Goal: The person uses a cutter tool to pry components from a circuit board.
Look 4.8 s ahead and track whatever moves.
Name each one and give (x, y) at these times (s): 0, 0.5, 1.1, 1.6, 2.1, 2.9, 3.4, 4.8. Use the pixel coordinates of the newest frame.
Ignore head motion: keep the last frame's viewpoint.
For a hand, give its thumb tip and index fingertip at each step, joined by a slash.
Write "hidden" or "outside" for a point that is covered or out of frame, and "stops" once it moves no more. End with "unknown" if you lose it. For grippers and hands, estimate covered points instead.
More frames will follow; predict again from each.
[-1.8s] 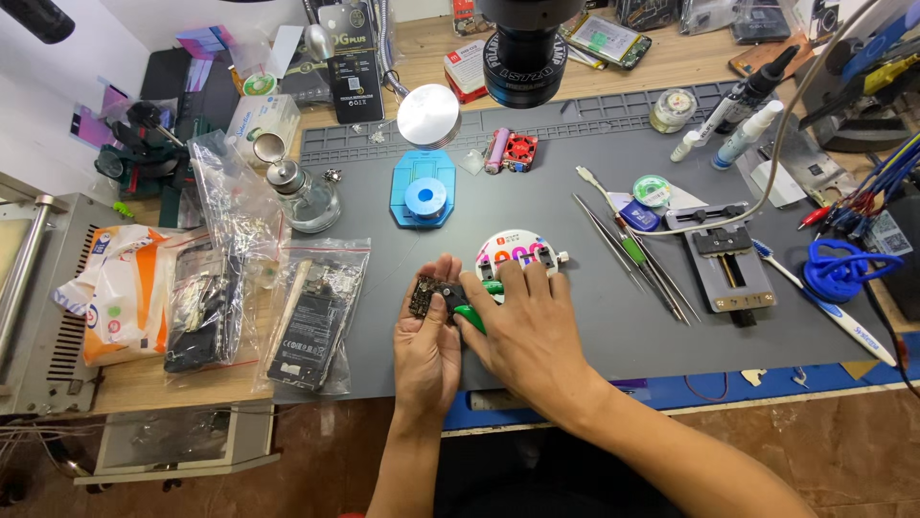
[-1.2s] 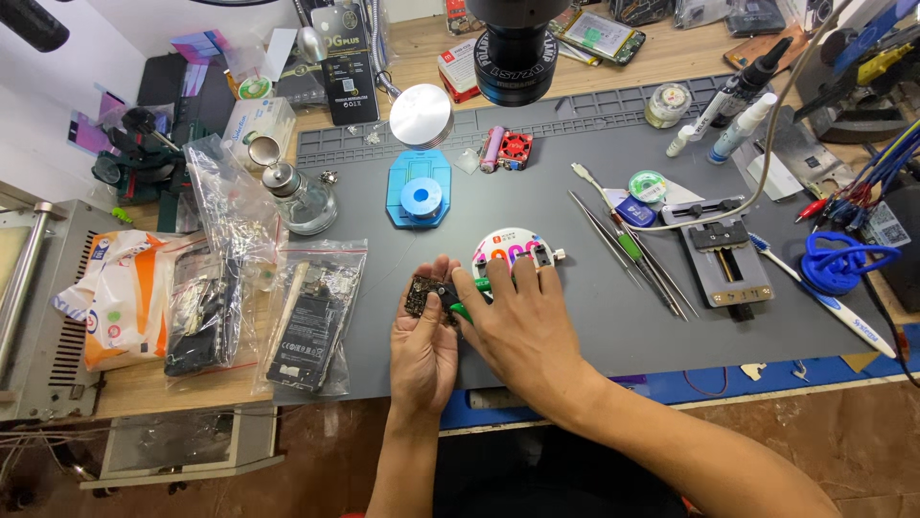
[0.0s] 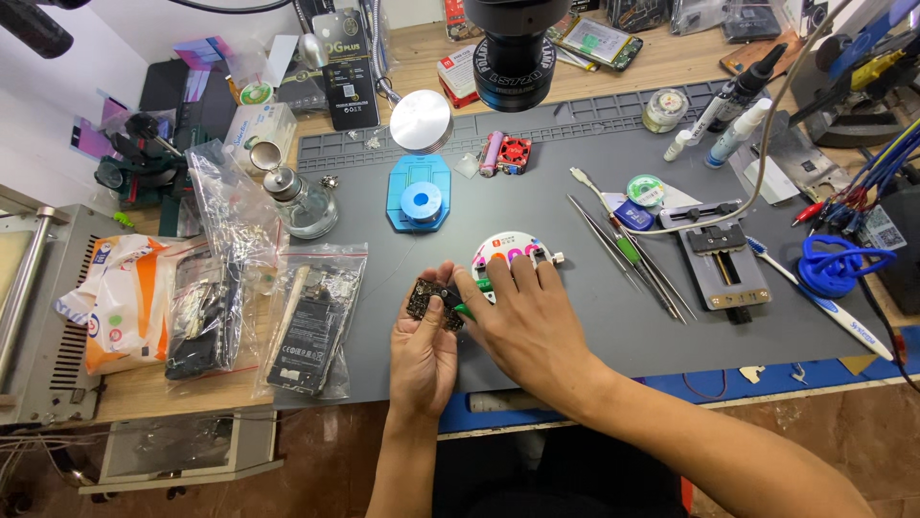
small dark circuit board: (428, 301) (433, 302) (439, 303) (452, 306) stops
green-handled cutter pliers: (461, 302) (465, 301) (473, 293) (484, 284) (499, 286) (501, 294) (494, 297) (503, 299)
left hand: (437, 297)/(431, 270) (440, 296)/(435, 270) (444, 296)/(442, 270) (452, 300)/(450, 272) (455, 298)/(442, 270) (457, 301)/(444, 265) (458, 302)/(452, 271) (451, 303)/(441, 283)
right hand: (470, 306)/(460, 265) (478, 301)/(454, 260) (481, 298)/(461, 262) (502, 283)/(484, 270) (502, 307)/(499, 265) (494, 312)/(496, 271) (487, 308)/(496, 278) (495, 317)/(510, 275)

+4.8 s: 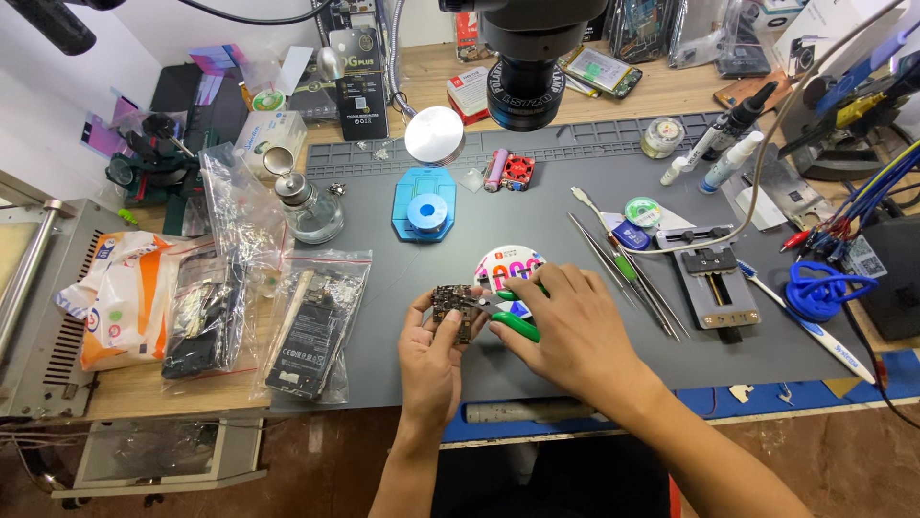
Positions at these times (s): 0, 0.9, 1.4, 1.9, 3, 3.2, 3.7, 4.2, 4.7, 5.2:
small dark circuit board: (453, 309) (453, 315) (454, 317) (453, 317) (450, 319) (452, 320) (459, 319) (460, 319) (470, 322) (475, 323)
left hand: (453, 312)/(444, 292) (461, 311)/(442, 290) (461, 313)/(454, 289) (460, 315)/(453, 290) (458, 316)/(451, 290) (462, 316)/(449, 285) (463, 316)/(457, 290) (466, 315)/(465, 291) (479, 318)/(480, 294) (483, 321)/(483, 297)
right hand: (497, 327)/(512, 287) (485, 322)/(486, 285) (482, 327)/(486, 285) (482, 327)/(485, 280) (480, 323)/(475, 280) (483, 324)/(484, 279) (497, 321)/(496, 279) (493, 323)/(495, 287) (514, 322)/(513, 300) (521, 306)/(522, 314)

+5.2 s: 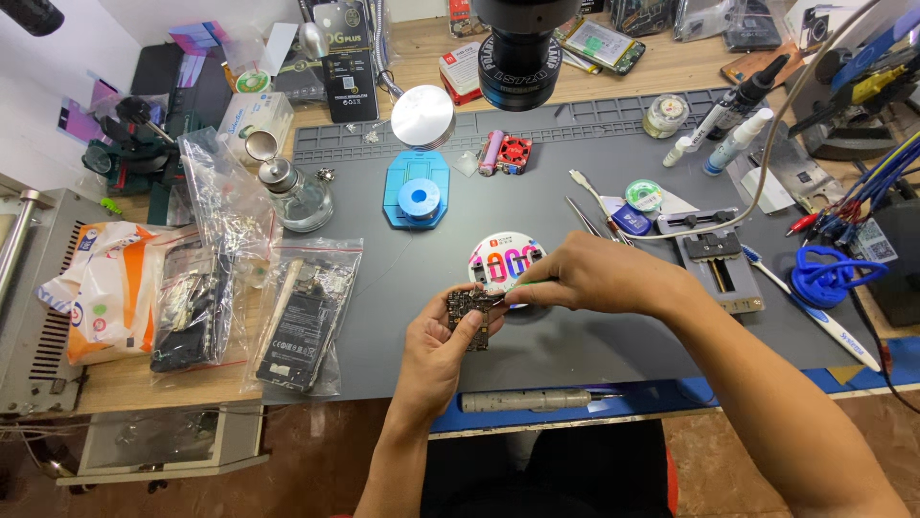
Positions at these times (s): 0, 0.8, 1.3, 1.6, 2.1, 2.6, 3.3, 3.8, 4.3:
small dark circuit board: (469, 314) (462, 309) (462, 310) (466, 312) (461, 307) (455, 318) (455, 311) (447, 302) (463, 313)
green-handled cutter pliers: (512, 296) (529, 297) (517, 308) (511, 316) (523, 291) (553, 284) (552, 286) stops
left hand: (477, 311)/(477, 286) (473, 312)/(475, 284) (471, 308)/(475, 285) (473, 311)/(477, 289) (469, 304)/(475, 284) (457, 313)/(470, 280) (457, 304)/(464, 270) (420, 296)/(444, 261) (448, 297)/(475, 276)
right hand: (515, 296)/(517, 304) (519, 318)/(523, 285) (499, 319)/(511, 287) (501, 325)/(509, 292) (503, 309)/(518, 271) (537, 295)/(548, 262) (535, 298)/(543, 264) (531, 296)/(542, 263) (528, 300)/(540, 265)

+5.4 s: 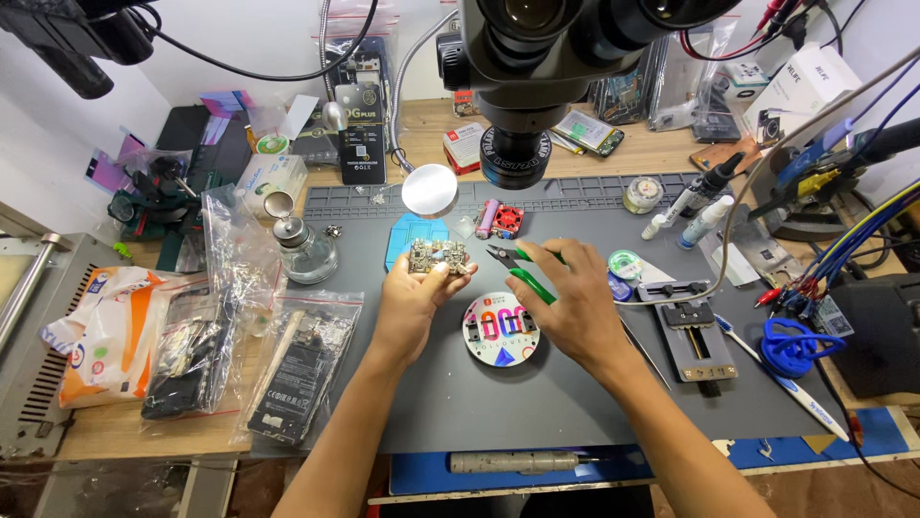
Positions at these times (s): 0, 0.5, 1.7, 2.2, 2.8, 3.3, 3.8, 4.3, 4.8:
small dark circuit board: (438, 258) (444, 263) (457, 270) (458, 273) (464, 276) (458, 271) (435, 265) (448, 275) (454, 289)
green-handled cutter pliers: (525, 268) (516, 286) (513, 292) (512, 292) (510, 295) (509, 299) (523, 290) stops
left hand: (448, 266)/(438, 248) (451, 273)/(429, 250) (465, 287)/(459, 257) (466, 287)/(463, 255) (466, 290)/(470, 259) (458, 288)/(460, 267) (441, 270)/(435, 263) (454, 278)/(440, 265) (454, 281)/(443, 278)
right hand: (508, 277)/(519, 245) (501, 292)/(511, 264) (500, 297)/(507, 273) (500, 296)/(507, 274) (499, 299)/(506, 279) (496, 304)/(509, 282) (503, 297)/(519, 270) stops

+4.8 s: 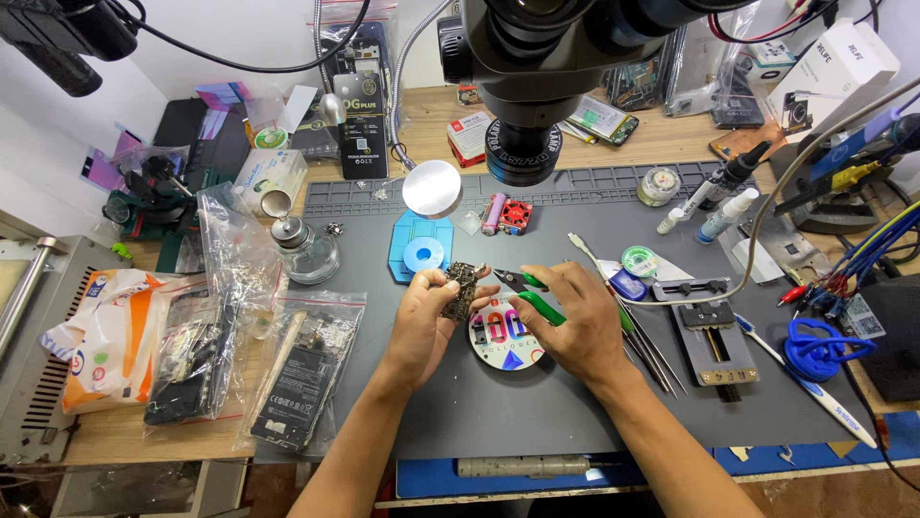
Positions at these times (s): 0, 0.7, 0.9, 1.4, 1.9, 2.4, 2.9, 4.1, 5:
small dark circuit board: (459, 291) (486, 289) (489, 289) stops
left hand: (458, 282)/(447, 279) (475, 291)/(476, 257) (478, 294)/(479, 258) (479, 295)/(478, 258) (482, 295)/(482, 259) (485, 295)/(487, 254) (488, 299)/(485, 266) (495, 305)/(488, 271) (485, 299)/(483, 272)
right hand: (512, 297)/(528, 268) (507, 301)/(518, 272) (507, 300)/(518, 271) (504, 301)/(515, 273) (505, 303)/(516, 275) (502, 304)/(515, 279) (510, 301)/(525, 281) (508, 302)/(516, 279) (506, 304)/(518, 289)

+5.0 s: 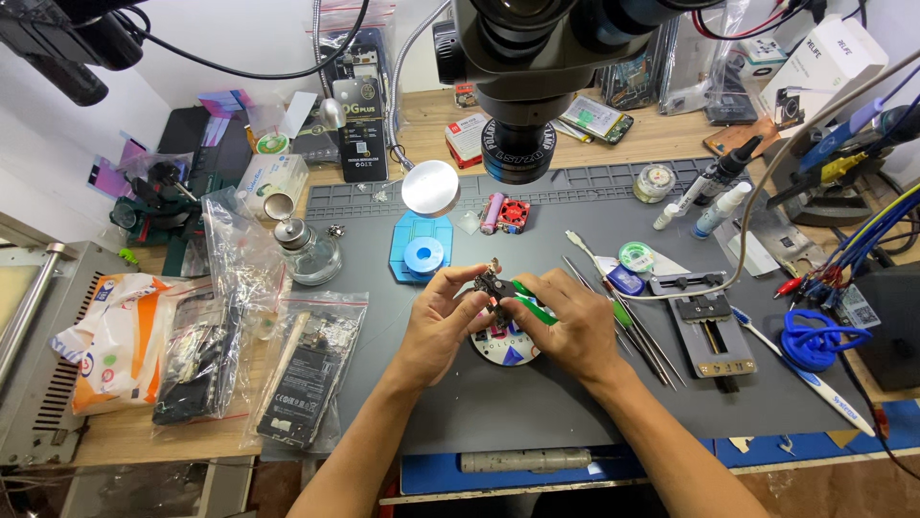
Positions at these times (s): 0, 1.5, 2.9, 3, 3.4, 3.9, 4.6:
left hand: (484, 296)/(482, 270) (493, 309)/(478, 254) (497, 315)/(486, 256) (498, 316)/(487, 256) (494, 311)/(481, 275) stops
right hand: (505, 300)/(516, 285) (516, 294)/(523, 264) (502, 305)/(509, 278) (503, 304)/(509, 280) (503, 305)/(513, 288) (503, 303)/(511, 274) (500, 305)/(509, 280)

